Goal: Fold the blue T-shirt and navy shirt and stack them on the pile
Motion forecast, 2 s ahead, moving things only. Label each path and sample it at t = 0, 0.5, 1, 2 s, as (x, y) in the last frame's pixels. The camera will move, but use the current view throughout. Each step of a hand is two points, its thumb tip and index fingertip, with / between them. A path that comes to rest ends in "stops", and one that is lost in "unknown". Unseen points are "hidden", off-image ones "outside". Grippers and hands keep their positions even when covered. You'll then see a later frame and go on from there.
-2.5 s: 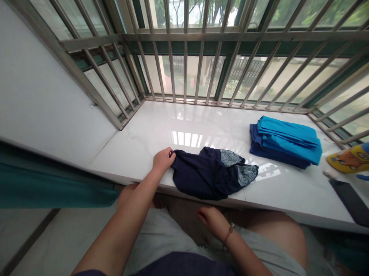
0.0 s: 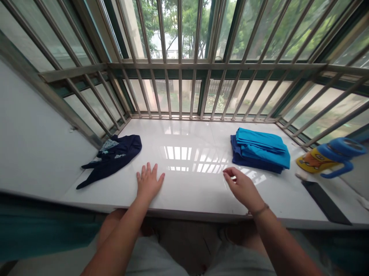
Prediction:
bright blue T-shirt: (261, 143) (257, 140) (252, 140) (191, 178)
left hand: (162, 174)/(155, 165) (162, 173)/(156, 164) (162, 173)/(156, 164) (178, 185)/(177, 188)
right hand: (225, 173)/(224, 174) (255, 141)/(258, 140) (253, 135)/(253, 138) (199, 189)/(199, 186)

